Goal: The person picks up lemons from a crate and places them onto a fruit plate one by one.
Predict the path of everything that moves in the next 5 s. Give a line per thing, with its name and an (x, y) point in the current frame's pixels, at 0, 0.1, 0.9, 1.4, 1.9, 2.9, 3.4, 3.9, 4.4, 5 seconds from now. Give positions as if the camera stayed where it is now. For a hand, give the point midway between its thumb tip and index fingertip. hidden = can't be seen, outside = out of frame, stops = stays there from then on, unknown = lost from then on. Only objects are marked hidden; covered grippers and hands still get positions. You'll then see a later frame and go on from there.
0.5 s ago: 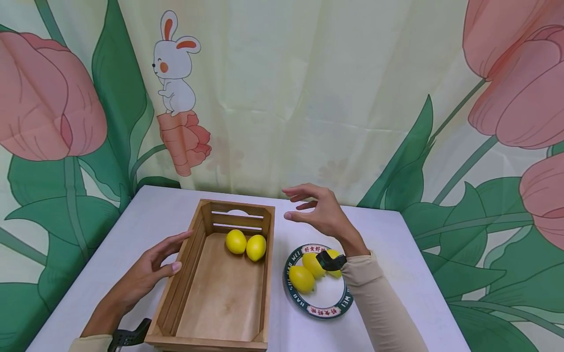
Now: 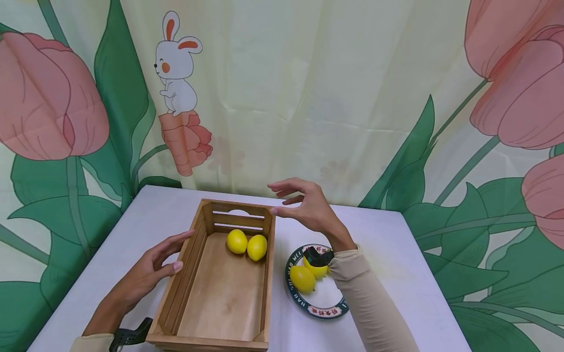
yellow lemon: (237, 242) (237, 242) (237, 242) (237, 242) (237, 242) (237, 242) (237, 242) (237, 242) (237, 242) (217, 250)
right hand: (274, 200) (270, 199) (238, 190) (220, 188) (209, 190) (209, 217) (215, 227) (219, 232) (224, 240) (217, 247)

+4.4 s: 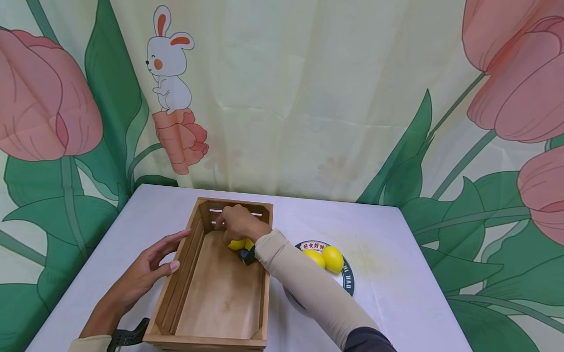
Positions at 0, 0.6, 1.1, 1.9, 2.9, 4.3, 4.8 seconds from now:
yellow lemon: (235, 243) (213, 248) (215, 255) (215, 267) (202, 283) (201, 274) (214, 268)
right hand: (221, 238) (214, 246) (211, 256) (211, 270) (198, 283) (200, 270) (215, 262)

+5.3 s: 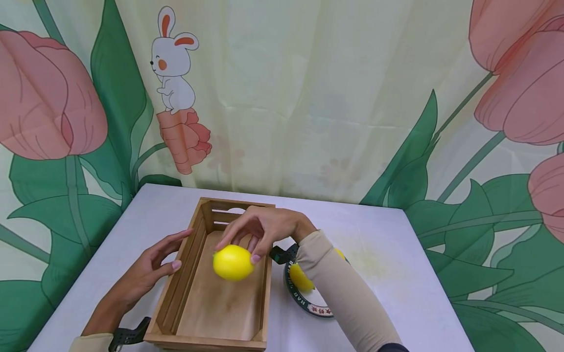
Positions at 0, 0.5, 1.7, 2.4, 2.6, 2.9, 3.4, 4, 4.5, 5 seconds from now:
yellow lemon: (234, 263) (249, 258) (290, 256) (305, 262) (309, 265) (313, 268) (320, 275) (326, 281) stops
right hand: (236, 256) (253, 253) (296, 252) (312, 258) (316, 260) (322, 263) (328, 272) (333, 278) stops

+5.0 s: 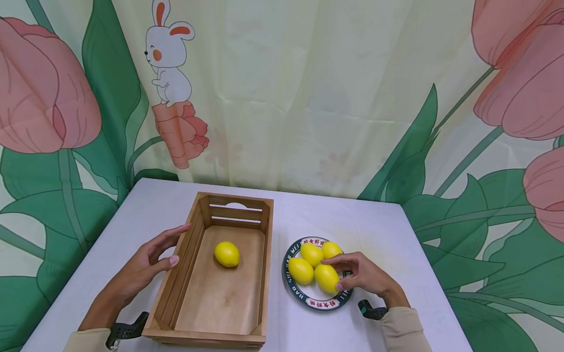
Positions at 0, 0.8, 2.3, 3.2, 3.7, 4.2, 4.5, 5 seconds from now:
right hand: (333, 276) (326, 275) (323, 251) (301, 237) (288, 232) (272, 228) (262, 226) (249, 221)

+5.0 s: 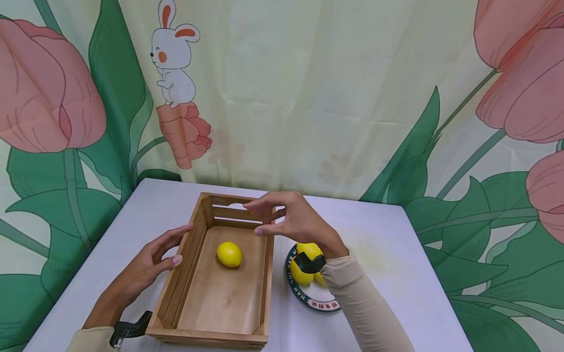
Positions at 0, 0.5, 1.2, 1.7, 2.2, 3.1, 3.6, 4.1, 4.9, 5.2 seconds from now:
right hand: (253, 221) (242, 220) (225, 223) (218, 230) (212, 237) (214, 242) (217, 250) (223, 253) (225, 259) (227, 263)

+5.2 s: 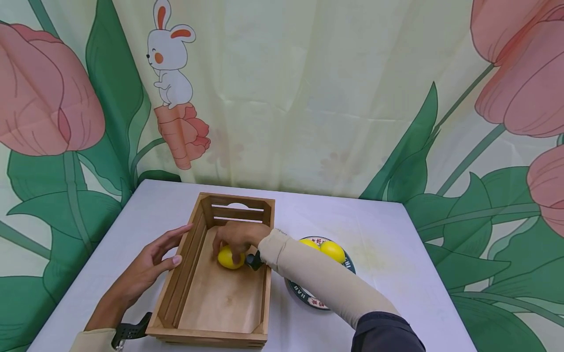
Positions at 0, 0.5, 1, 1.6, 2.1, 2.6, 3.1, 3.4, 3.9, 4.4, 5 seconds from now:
yellow lemon: (231, 257) (227, 272) (222, 280) (218, 283) (211, 281) (205, 278) (203, 275) (204, 273) (210, 267) (224, 262) (238, 259)
right hand: (226, 262) (223, 277) (218, 282) (213, 285) (207, 282) (201, 276) (200, 272) (202, 271) (210, 263) (225, 259) (242, 257)

